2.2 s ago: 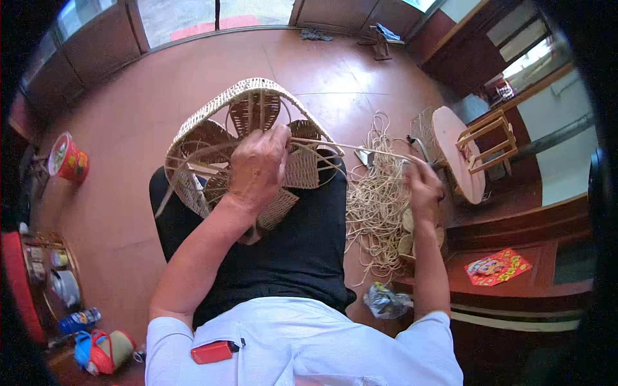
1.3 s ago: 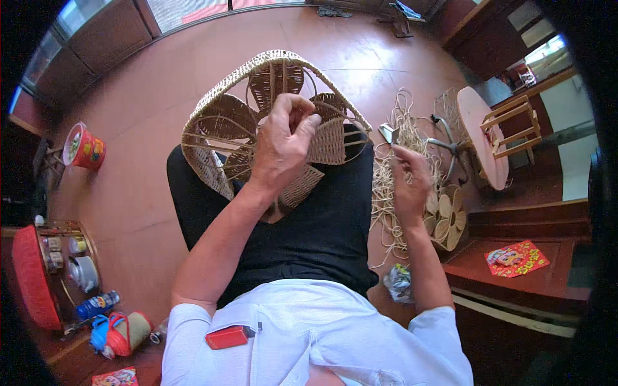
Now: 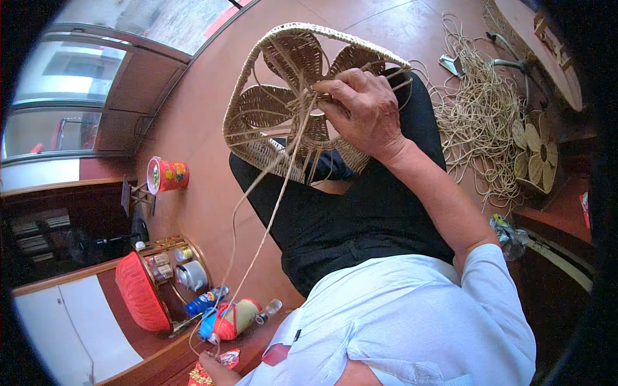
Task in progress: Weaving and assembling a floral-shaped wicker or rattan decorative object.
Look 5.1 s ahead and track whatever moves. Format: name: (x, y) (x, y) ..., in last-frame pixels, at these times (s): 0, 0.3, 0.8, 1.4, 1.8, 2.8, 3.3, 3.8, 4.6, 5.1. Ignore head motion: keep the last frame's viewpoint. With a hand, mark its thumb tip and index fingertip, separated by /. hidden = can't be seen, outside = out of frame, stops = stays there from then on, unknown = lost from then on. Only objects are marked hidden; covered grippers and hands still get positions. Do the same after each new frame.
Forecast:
long tan weaving cord: (270, 222) (306, 234) (343, 158) (262, 102) (234, 90) (389, 182) (349, 157) (316, 147) (317, 131) (341, 100)
left hand: (199, 334)/(203, 338) (212, 329)/(214, 333) (313, 217)/(315, 204) (191, 157)/(228, 122) (137, 157)/(165, 104) (317, 83)/(314, 71) (275, 107)/(278, 101) (240, 100)/(242, 93) (275, 85)/(268, 81) (299, 76)/(290, 68)
right hand: (327, 102)/(323, 91) (331, 87)/(333, 78) (341, 77)/(350, 69) (341, 79)/(346, 50) (340, 77)/(351, 50) (338, 86)/(337, 62) (337, 100)/(339, 78) (327, 113)/(310, 93) (324, 124)/(309, 82) (329, 127)/(316, 85)

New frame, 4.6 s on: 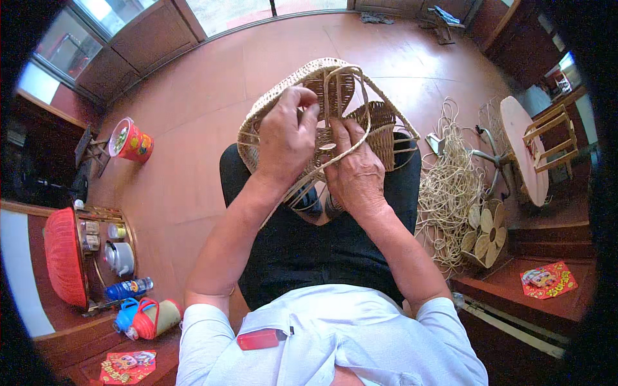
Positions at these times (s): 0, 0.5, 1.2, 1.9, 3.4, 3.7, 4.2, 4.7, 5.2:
long tan weaving cord: (333, 161) (360, 144) (368, 138) (371, 137) (281, 140) (271, 143) (197, 233) (230, 167) (239, 164)
left hand: (316, 105)/(310, 98) (333, 107)/(331, 97) (336, 112)/(334, 101) (336, 111)/(335, 98) (245, 164)/(239, 157) (234, 163)/(229, 164) (133, 239)/(140, 242) (198, 223)/(204, 222) (243, 190)/(245, 186)
right hand: (331, 157)/(338, 116) (332, 162)/(342, 121) (338, 155)/(341, 125) (339, 156)/(344, 124) (312, 130)/(319, 129) (313, 130)/(319, 125) (312, 123)/(302, 84) (293, 123)/(284, 79) (308, 123)/(295, 83)

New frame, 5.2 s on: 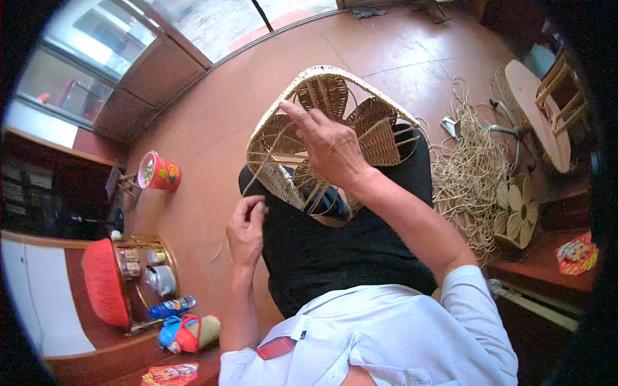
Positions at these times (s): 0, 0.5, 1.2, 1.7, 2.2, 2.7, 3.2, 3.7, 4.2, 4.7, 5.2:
long tan weaving cord: (253, 180) (340, 132) (334, 38) (292, 105) (312, 73) (420, 121) (469, 166) (486, 175) (404, 138) (366, 115) (444, 125)
left hand: (260, 204)/(261, 199) (317, 143)/(322, 128) (326, 142)/(329, 125) (333, 131)/(330, 126) (331, 138)/(330, 126) (355, 136)/(360, 120) (356, 134)/(362, 120) (359, 126)/(359, 118) (357, 125)/(356, 117) (357, 124)/(354, 116) (358, 118)/(358, 111)
right hand: (306, 132)/(284, 99) (365, 121)/(357, 108) (367, 42)/(363, 26) (356, 119)/(352, 92) (346, 118)/(341, 83) (493, 122)/(489, 102) (565, 228)/(563, 233) (564, 247)/(561, 254) (505, 216)/(509, 208) (380, 126)/(380, 116) (483, 132)/(483, 134)

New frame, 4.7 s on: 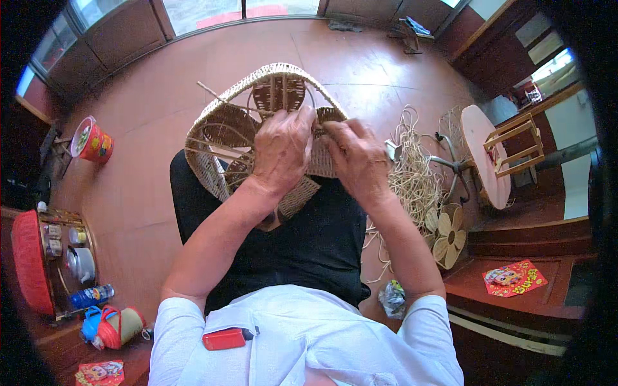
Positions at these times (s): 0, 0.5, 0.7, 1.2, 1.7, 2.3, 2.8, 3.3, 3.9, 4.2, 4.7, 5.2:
long tan weaving cord: (319, 124) (392, 147) (448, 166) (324, 129) (251, 142) (198, 233) (246, 224) (320, 202) (293, 130) (344, 177) (302, 183) (274, 176)
left hand: (306, 131)/(307, 122) (308, 124)/(311, 117) (311, 122)/(316, 113) (313, 125)/(305, 113) (200, 161)/(195, 146) (101, 306)/(102, 312) (132, 288)/(131, 289) (268, 243)/(276, 226) (285, 206)/(307, 176) (327, 231)/(334, 218) (294, 114)/(295, 101) (240, 125)/(244, 119)
right hand: (330, 137)/(332, 127) (427, 160)/(427, 162) (430, 189)/(431, 187) (334, 149)/(337, 134) (301, 136)/(305, 127) (305, 134)/(309, 131) (303, 126)/(314, 126) (305, 126)/(322, 130) (305, 126)/(316, 128) (301, 129)/(309, 124) (302, 133)/(307, 124) (304, 137)/(312, 129)

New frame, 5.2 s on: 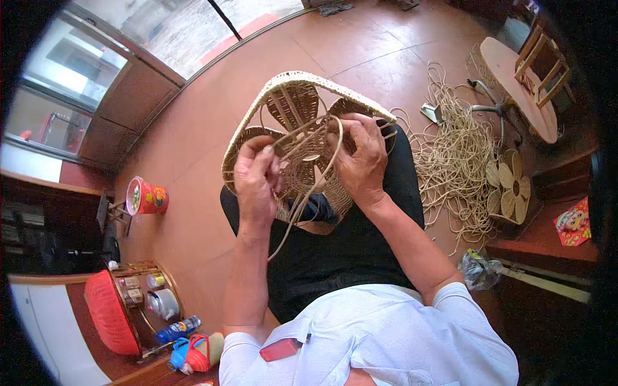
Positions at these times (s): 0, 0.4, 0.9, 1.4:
long tan weaving cord: (317, 181) (301, 179) (309, 173) (302, 158)
left hand: (269, 145)/(271, 138) (250, 162)/(249, 151) (226, 113)/(227, 102) (292, 65)/(293, 47)
right hand: (334, 134)/(338, 125) (328, 142)/(323, 131) (318, 158)/(307, 133) (317, 167)/(306, 128)

